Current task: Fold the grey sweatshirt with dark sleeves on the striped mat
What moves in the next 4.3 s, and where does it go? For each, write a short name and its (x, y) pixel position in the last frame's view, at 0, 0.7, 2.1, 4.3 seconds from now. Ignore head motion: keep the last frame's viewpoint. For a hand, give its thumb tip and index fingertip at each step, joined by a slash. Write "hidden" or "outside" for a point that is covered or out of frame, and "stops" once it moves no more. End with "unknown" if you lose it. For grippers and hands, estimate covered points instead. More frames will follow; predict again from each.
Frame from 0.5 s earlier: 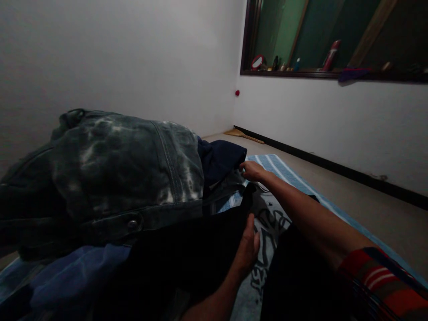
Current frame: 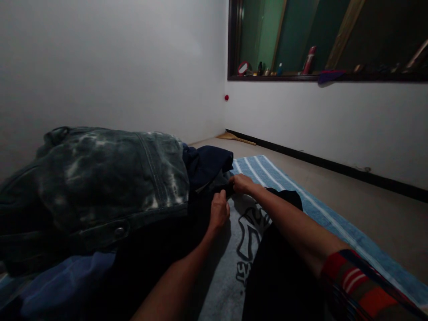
grey sweatshirt with dark sleeves: (244, 259) (244, 260) (276, 266) (276, 280)
left hand: (225, 205)/(227, 195) (234, 205)/(235, 198) (289, 210)/(283, 198) (288, 207)/(289, 210)
right hand: (232, 189)/(229, 186) (238, 207)/(235, 205) (423, 239)/outside outside/(371, 306)

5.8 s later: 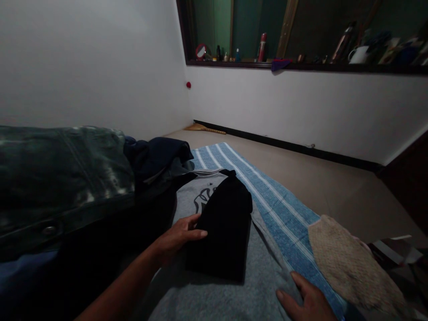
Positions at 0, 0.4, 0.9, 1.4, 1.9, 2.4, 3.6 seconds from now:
grey sweatshirt with dark sleeves: (211, 250) (212, 252) (211, 254) (210, 254) (210, 258) (209, 261) (205, 272)
left hand: (208, 233)/(214, 219) (206, 243)/(205, 246) (193, 228)/(193, 234) (181, 226)/(181, 232) (179, 269)/(188, 233) (176, 246)/(173, 230) outside
right hand: (280, 288)/(279, 288) (278, 287)/(277, 284) (278, 285)/(275, 284) (278, 286)/(278, 291) (278, 285)/(282, 296) (278, 284)/(277, 286) (281, 285)/(285, 298)

